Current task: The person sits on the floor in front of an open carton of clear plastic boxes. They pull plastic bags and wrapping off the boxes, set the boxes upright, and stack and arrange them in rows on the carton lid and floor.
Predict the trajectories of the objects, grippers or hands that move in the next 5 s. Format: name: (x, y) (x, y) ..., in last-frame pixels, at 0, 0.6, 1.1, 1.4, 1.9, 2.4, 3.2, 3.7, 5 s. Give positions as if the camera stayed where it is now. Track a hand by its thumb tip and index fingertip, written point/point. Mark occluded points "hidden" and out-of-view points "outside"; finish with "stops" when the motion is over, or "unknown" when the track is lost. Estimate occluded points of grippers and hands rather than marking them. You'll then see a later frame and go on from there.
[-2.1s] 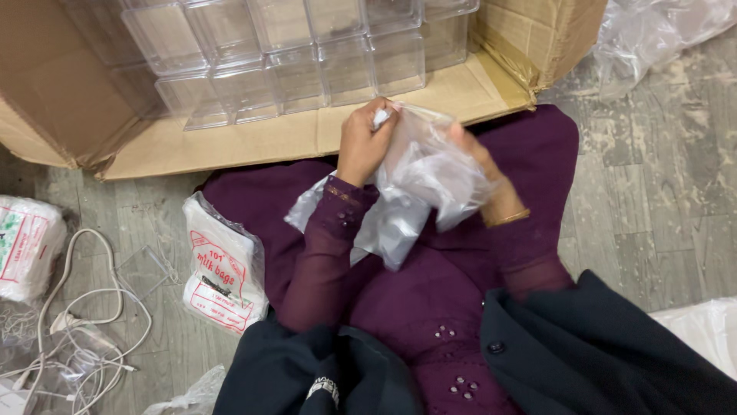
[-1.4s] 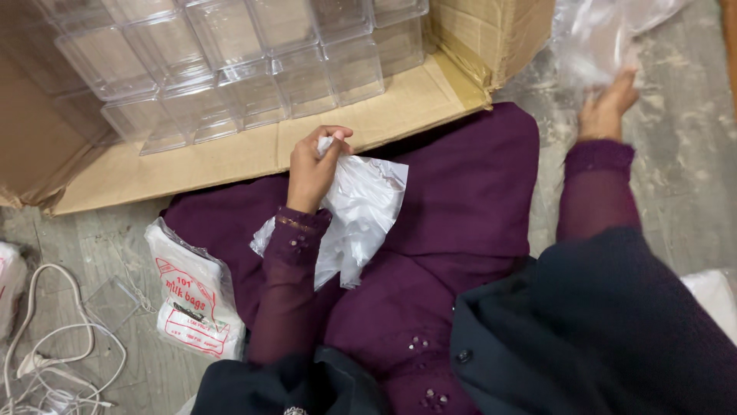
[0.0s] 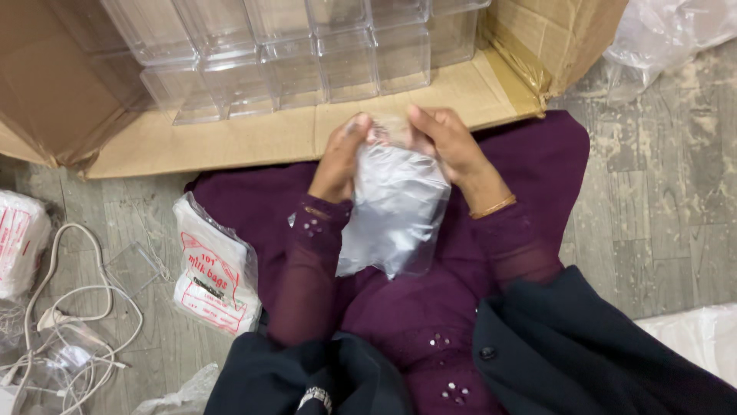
bunch of clear plastic bags: (380, 225) (380, 167) (381, 179) (380, 181) (387, 226) (410, 223) (387, 208) (381, 210) (367, 244)
clear plastic bag: (397, 190) (403, 95) (413, 110) (419, 95) (484, 151) (502, 170) (646, 38) stops
clear plastic box: (402, 60) (401, 57) (407, 66) (421, 75) (455, 147) (509, 152) hidden hidden hidden
clear plastic bag: hidden hidden hidden hidden hidden hidden hidden (388, 179) (401, 188)
clear plastic box: (348, 69) (348, 69) (348, 69) (348, 69) (348, 69) (348, 69) (348, 69) (348, 69) (392, 146)
left hand: (360, 117)/(364, 138) (367, 66)/(371, 40) (372, 77)/(373, 42) (388, 63)/(386, 42) (406, 131)/(414, 120) (443, 122)/(444, 114) (372, 101)/(383, 108) (370, 117)/(365, 124) (354, 136)/(359, 135)
right hand: (417, 105)/(418, 131) (437, 37)/(426, 28) (451, 64)/(438, 30) (468, 73)/(455, 39) (478, 136)/(480, 127) (548, 180)/(533, 134) (469, 104)/(466, 103) (402, 119)/(401, 119) (430, 124)/(424, 115)

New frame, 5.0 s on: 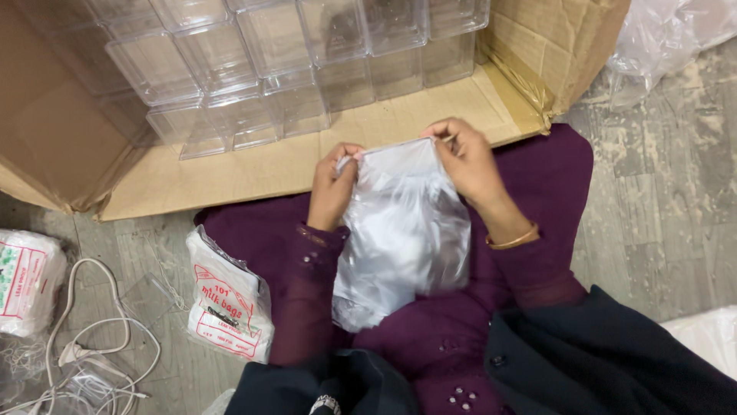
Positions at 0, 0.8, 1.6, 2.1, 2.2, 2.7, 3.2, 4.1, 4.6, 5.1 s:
bunch of clear plastic bags: (378, 265) (404, 239) (400, 229) (392, 240) (381, 256) (322, 219) (345, 231) (341, 233) (255, 198) (260, 205)
clear plastic bag: (409, 207) (523, 148) (615, 97) (615, 97) (615, 97) (615, 97) (615, 97) (615, 97) hidden hidden
clear plastic box: (397, 167) (534, 138) hidden hidden hidden hidden hidden hidden hidden hidden
clear plastic bag: hidden hidden hidden (397, 206) (392, 210) (324, 150) (355, 162) (468, 165) (628, 89) (634, 98)
clear plastic box: (297, 106) (297, 106) (297, 106) (297, 106) (297, 106) (298, 114) (346, 130) (482, 148) (636, 89) hidden
left hand: (358, 158)/(363, 157) (405, 142)/(400, 134) (379, 138)/(386, 140) (371, 149)/(377, 162) (349, 152)/(361, 166) (275, 115)/(265, 103) (308, 120)/(309, 115) (298, 143)/(292, 131) (180, 140)/(159, 123) (191, 140)/(173, 137)
right hand: (434, 143)/(427, 134) (600, 134)/(575, 116) (410, 166)/(406, 140) (403, 144)/(393, 143) (405, 142)/(396, 152) (329, 86)/(328, 82) (384, 103)/(379, 94) (527, 152)/(507, 131) (671, 108)/(660, 97) unknown

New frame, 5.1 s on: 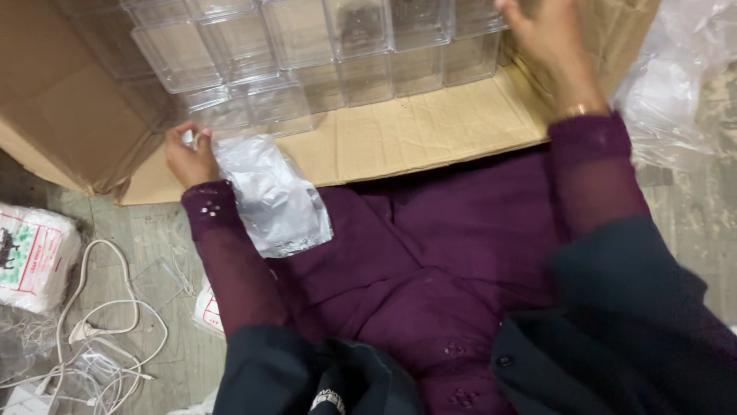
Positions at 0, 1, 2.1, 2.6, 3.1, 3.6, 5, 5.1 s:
bunch of clear plastic bags: (272, 196) (296, 196) (299, 203) (300, 201) (299, 194) (320, 193) (369, 249) (372, 246)
clear plastic box: hidden hidden outside (509, 15) (436, 89) (435, 93) (435, 82) (435, 82)
clear plastic bag: hidden hidden hidden hidden hidden hidden (412, 205) (418, 185)
left hand: (207, 128)/(190, 124) (260, 124)/(237, 107) (263, 132)/(245, 118) (264, 128)/(245, 114) (263, 124)/(241, 109) (257, 127)/(241, 114) (365, 122)/(372, 138) (380, 116)/(377, 127)

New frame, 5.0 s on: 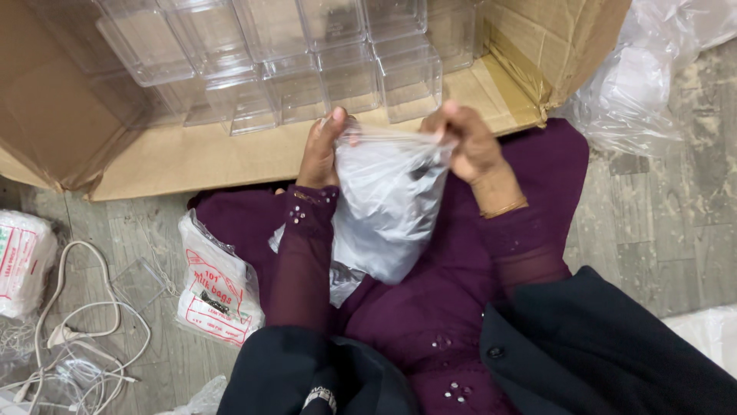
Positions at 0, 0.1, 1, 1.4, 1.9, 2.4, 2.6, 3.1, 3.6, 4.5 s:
bunch of clear plastic bags: (351, 242) (355, 239) (390, 236) (345, 227) (405, 228) (404, 222) (401, 219) (382, 237) (390, 195) (405, 234)
clear plastic box: (411, 83) (411, 83) (411, 83) (411, 83) (411, 83) (411, 83) (411, 83) (411, 83) (411, 69) (453, 150)
clear plastic bag: (391, 196) (398, 176) (448, 175) (437, 204) (643, 79) stops
clear plastic bag: hidden hidden hidden hidden hidden hidden hidden (411, 192) (414, 102) (467, 176)
left hand: (343, 114)/(351, 130) (358, 107)/(356, 119) (398, 127)/(401, 122) (425, 121)/(421, 127) (414, 125)/(416, 127) (395, 118)/(415, 126) (395, 131)/(404, 119) (373, 119)/(384, 133) (382, 71)/(372, 63) (413, 131)/(415, 123)
right hand: (446, 106)/(439, 133) (469, 96)/(459, 100) (470, 125)/(471, 119) (486, 168)/(440, 155) (698, 97)/(684, 97) (448, 138)/(447, 118) (419, 149)/(416, 144) (432, 123)/(427, 128) (447, 37)/(442, 34) (478, 136)/(477, 131)

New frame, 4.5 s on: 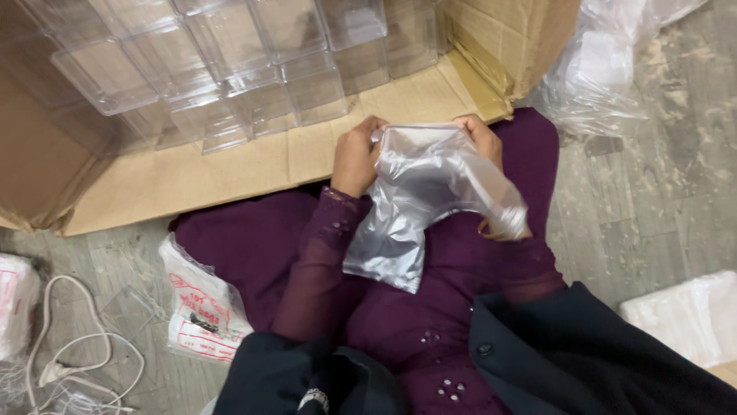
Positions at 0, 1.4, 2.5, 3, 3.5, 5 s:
bunch of clear plastic bags: (388, 236) (401, 211) (357, 227) (350, 189) (377, 255) (407, 223)
clear plastic box: (424, 150) (586, 40) hidden hidden hidden hidden
clear plastic bag: (443, 173) (591, 35) (583, 43) (583, 43) (583, 43) hidden
clear plastic bag: hidden hidden (352, 175) (342, 126) (417, 183) (591, 55)
clear plastic box: (316, 90) (316, 90) (316, 90) (325, 98) (391, 167) hidden
left hand: (386, 133)/(387, 125) (385, 115)/(401, 112) (292, 128)/(299, 141) (291, 100)/(287, 75) (353, 155)/(355, 148) (387, 150)/(388, 133)
right hand: (450, 133)/(449, 128) (606, 29)/(606, 35) (404, 106)/(400, 128) (351, 66)/(346, 57) (421, 141)/(422, 133) (411, 147)/(406, 146)

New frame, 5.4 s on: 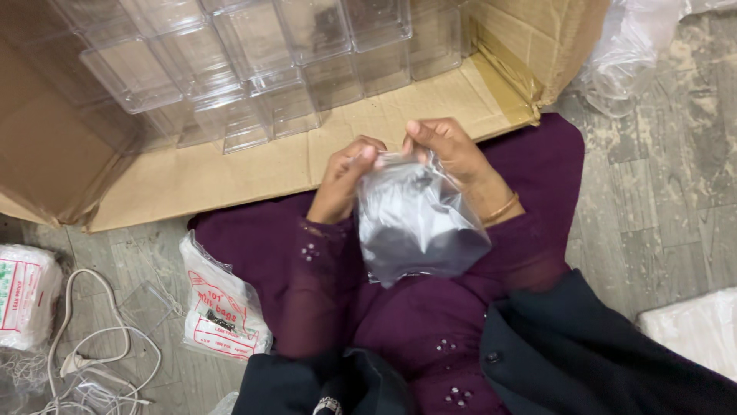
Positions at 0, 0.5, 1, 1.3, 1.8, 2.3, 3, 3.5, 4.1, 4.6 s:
bunch of clear plastic bags: (403, 248) (328, 214) (339, 203) (397, 260) (396, 273) (423, 275) (407, 227) (397, 228) (328, 212) (304, 202)
clear plastic bag: (420, 213) (346, 161) (338, 139) (446, 205) (417, 203) (403, 230) (620, 62) stops
clear plastic box: (288, 107) (288, 107) (311, 99) (387, 162) (394, 174) (410, 220) hidden hidden hidden hidden
clear plastic bag: hidden hidden hidden hidden hidden hidden hidden (402, 201) (307, 163) (286, 149)
left hand: (365, 150)/(378, 159) (281, 125)/(272, 123) (275, 107)/(271, 95) (347, 161)/(354, 149) (355, 148)/(358, 148) (377, 146)/(378, 144) (385, 131)/(400, 131) (379, 151)/(378, 143) (250, 141)/(251, 147) (222, 126)/(221, 125)
right hand: (410, 131)/(405, 151) (334, 89)/(331, 87) (356, 114)/(352, 105) (427, 139)/(423, 116) (428, 133)/(425, 133) (431, 161)/(408, 175) (707, 33)/(694, 18) (398, 155)/(396, 150) (332, 101)/(325, 97) (294, 100)/(284, 87)

